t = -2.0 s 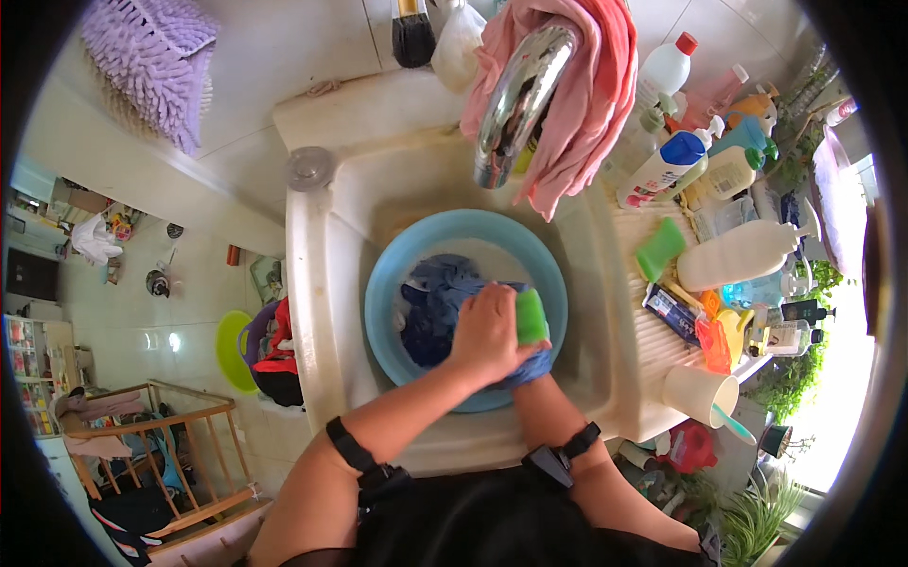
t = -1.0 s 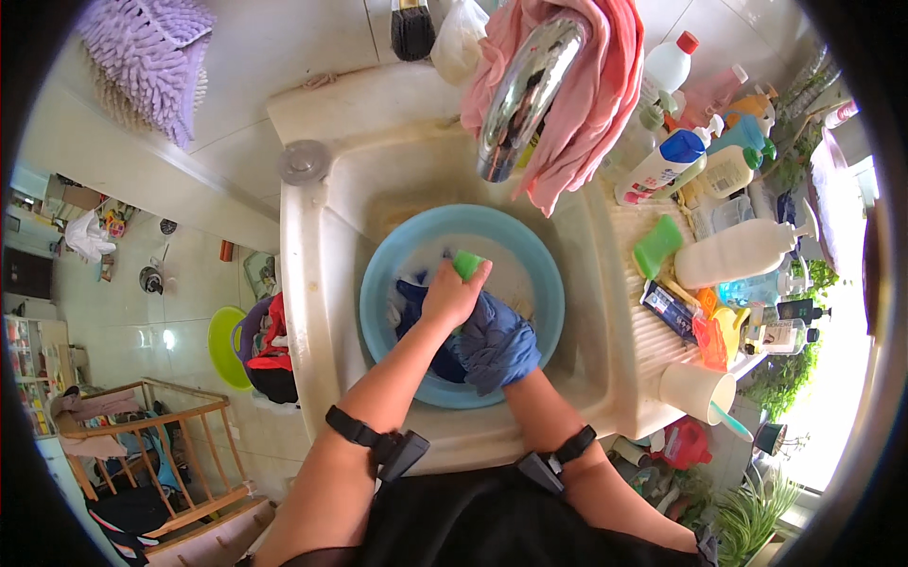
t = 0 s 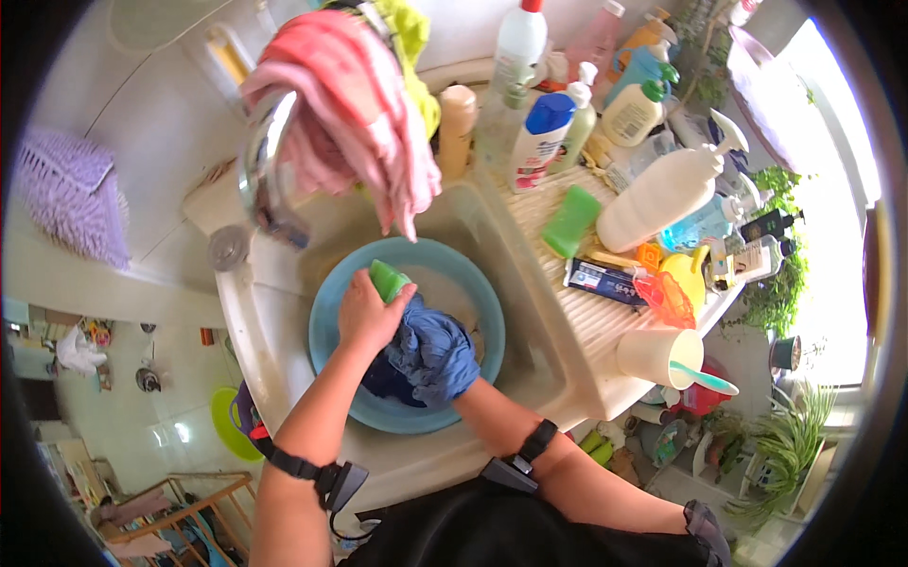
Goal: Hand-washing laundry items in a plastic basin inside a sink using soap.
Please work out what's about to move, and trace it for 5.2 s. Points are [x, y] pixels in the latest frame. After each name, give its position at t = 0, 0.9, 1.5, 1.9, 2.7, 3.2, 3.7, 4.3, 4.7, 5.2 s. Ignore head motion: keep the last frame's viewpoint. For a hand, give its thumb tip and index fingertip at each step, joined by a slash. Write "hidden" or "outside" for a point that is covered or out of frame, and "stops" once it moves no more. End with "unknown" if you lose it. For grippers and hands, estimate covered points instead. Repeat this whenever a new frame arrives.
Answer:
green soap bar: [387, 281] [579, 208] stops
light blue garment: [430, 347] [449, 353] [429, 334] [448, 326] [406, 319] [416, 329] [397, 334] [410, 317] [423, 319] [431, 324]
left hand: [418, 286]/[380, 275] [513, 250]/[496, 208] [403, 338]/[391, 329] [439, 322]/[422, 318] [385, 334]/[392, 318] [419, 348]/[401, 311] [400, 300]/[387, 304] [373, 302]/[357, 301] [411, 321]/[402, 310] [429, 310]/[422, 313]
right hand: [413, 324]/[405, 325] [432, 301]/[408, 288] [421, 328]/[422, 313] [444, 300]/[419, 299] [429, 280]/[404, 290] [422, 278]/[412, 292] [408, 308]/[389, 316] [426, 281]/[437, 270] [419, 297]/[436, 274] [429, 303]/[414, 308]

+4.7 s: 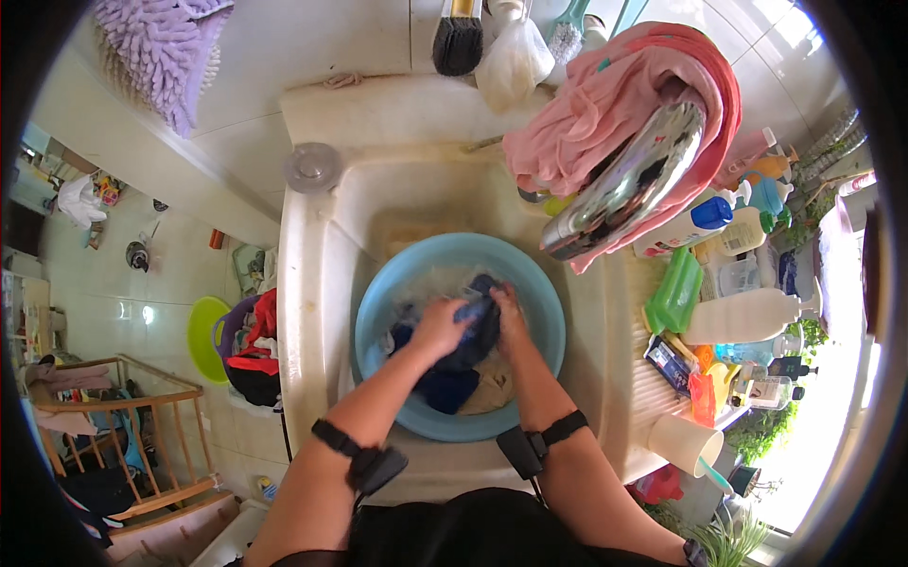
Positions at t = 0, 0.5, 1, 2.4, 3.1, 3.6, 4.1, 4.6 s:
light blue garment: [475, 323] [492, 336] [458, 330] [490, 347] [450, 318] [450, 319] [446, 319] [464, 312]
left hand: [467, 322]/[461, 307] [500, 322]/[489, 322] [422, 292]/[451, 299] [500, 349]/[493, 336] [478, 299]/[465, 296] [421, 304]/[423, 288] [485, 300]/[467, 294] [464, 281]/[447, 259]
right hand: [480, 300]/[499, 283] [497, 314]/[479, 311] [499, 320]/[502, 296] [475, 312]/[458, 304] [472, 303]/[449, 298] [489, 305]/[480, 291] [473, 299]/[450, 300] [509, 282]/[501, 277]

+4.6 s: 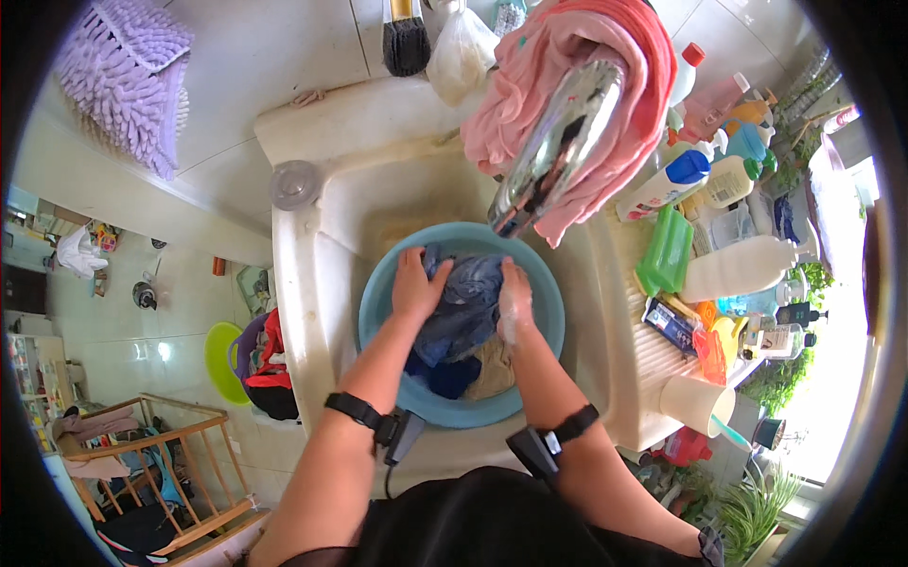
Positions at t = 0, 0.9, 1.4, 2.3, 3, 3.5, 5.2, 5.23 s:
light blue garment: [461, 302] [490, 329] [466, 302] [468, 309] [492, 320] [508, 336] [473, 307] [472, 306]
left hand: [457, 272]/[437, 254] [503, 358]/[502, 336] [464, 316]/[452, 290] [459, 273]/[445, 269] [514, 315]/[500, 318] [531, 303]/[529, 296] [472, 272]/[461, 272] [458, 273]/[449, 269]
right hand: [499, 267]/[492, 263] [475, 286]/[461, 295] [483, 291]/[501, 283] [492, 283]/[492, 288] [494, 298]/[475, 305] [506, 319]/[517, 298] [496, 293]/[490, 292] [494, 289]/[490, 287]

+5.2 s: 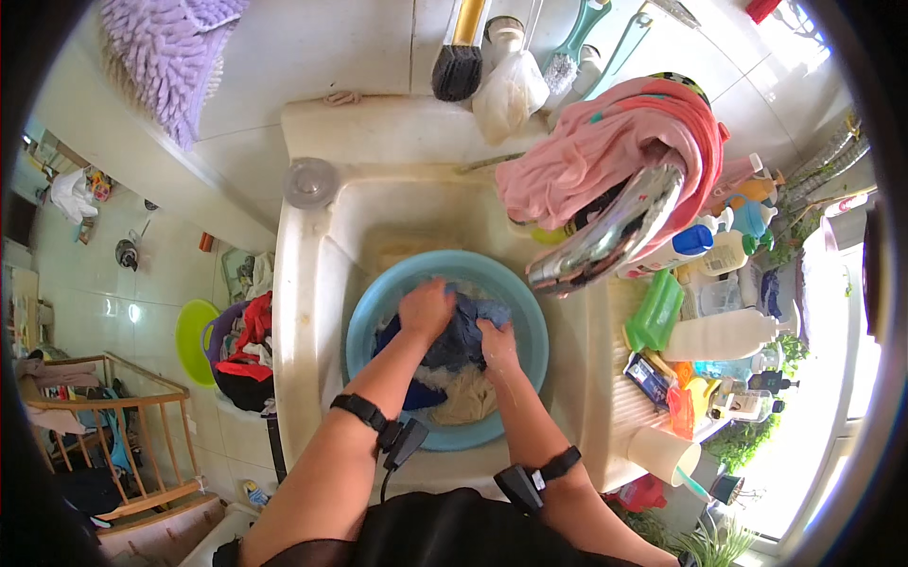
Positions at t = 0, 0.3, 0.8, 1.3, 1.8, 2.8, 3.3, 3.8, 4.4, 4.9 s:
light blue garment: [461, 333] [451, 349] [485, 337] [465, 341] [468, 334] [493, 351] [457, 314] [460, 333] [450, 326] [450, 336]
left hand: [453, 299]/[445, 293] [429, 340]/[431, 330] [537, 360]/[524, 361] [452, 327]/[444, 321] [538, 361]/[530, 353] [547, 397]/[530, 392] [435, 301]/[415, 301] [444, 338]/[447, 330] [434, 303]/[427, 293] [443, 332]/[442, 322]
right hand: [484, 320]/[480, 317] [457, 336]/[471, 312] [502, 320]/[486, 318] [476, 328]/[487, 303] [513, 316]/[491, 312] [507, 329]/[488, 328] [489, 316]/[511, 296] [490, 317]/[475, 312] [475, 318]/[487, 307] [453, 327]/[462, 313]

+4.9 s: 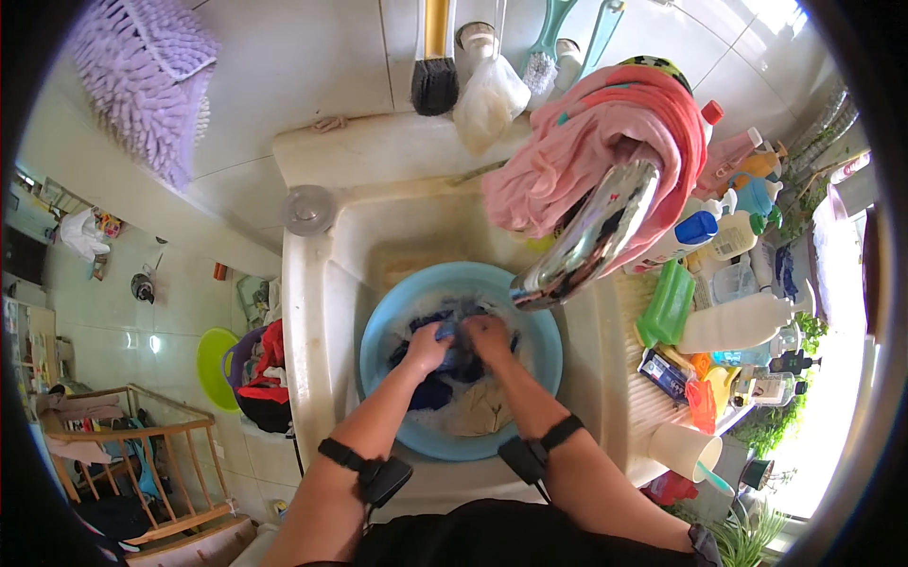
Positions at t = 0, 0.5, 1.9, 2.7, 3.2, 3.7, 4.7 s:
light blue garment: [460, 344] [463, 349] [463, 388] [472, 357] [477, 413] [447, 386] [463, 372]
left hand: [452, 342]/[450, 332] [465, 311]/[454, 310] [444, 348]/[475, 336] [477, 352]/[485, 367] [463, 369]/[465, 364] [455, 378]/[457, 371] [453, 390]/[461, 385]
right hand: [462, 335]/[471, 321] [481, 331]/[480, 330] [443, 403]/[429, 393] [467, 349]/[481, 326] [454, 412]/[443, 402] [476, 367]/[478, 338] [459, 424]/[449, 402]

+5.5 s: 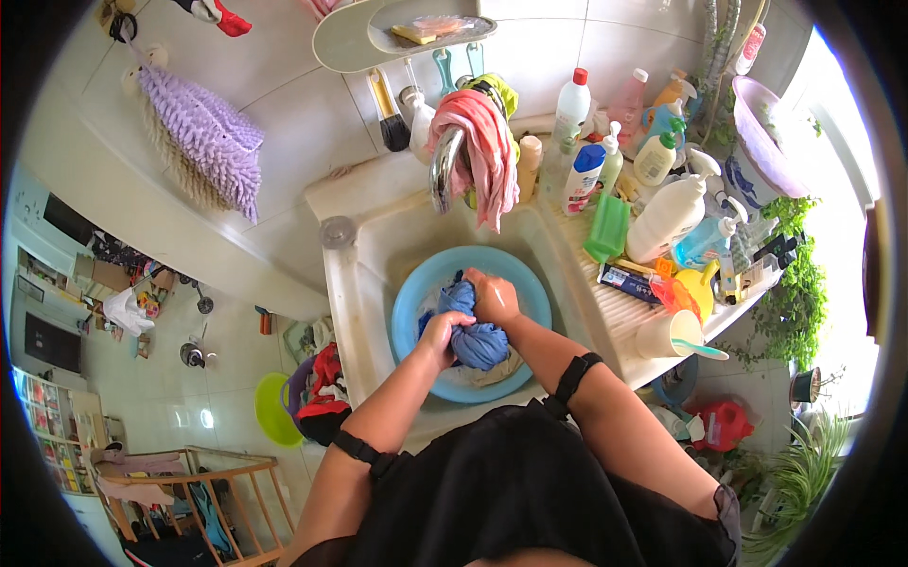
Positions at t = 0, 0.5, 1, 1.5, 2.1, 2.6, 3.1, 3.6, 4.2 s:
light blue garment: [470, 326] [463, 299] [458, 283] [472, 291] [482, 284] [465, 279] [484, 97] [517, 107] [517, 107]
dark blue garment: [430, 325] [430, 325] [430, 325] [430, 325] [430, 325] [430, 325] [430, 325] [463, 337] [435, 319]
beige cloth: [497, 370] [497, 370] [497, 370] [497, 370] [497, 370] [497, 370] [497, 370] [497, 370] [489, 347]
left hand: [468, 317]/[475, 317] [452, 290]/[448, 292] [435, 288]/[437, 282] [392, 303]/[394, 302] [476, 286]/[473, 267] [431, 288]/[440, 250] [444, 97]/[451, 85] [454, 355]/[452, 337] [424, 318]/[419, 314]
right hand: [470, 301]/[466, 282] [453, 303]/[448, 301] [483, 304]/[466, 286] [540, 247]/[519, 244] [498, 295]/[508, 281] [504, 302]/[489, 247] [515, 120]/[522, 103] [488, 344]/[483, 327] [506, 354]/[498, 344]

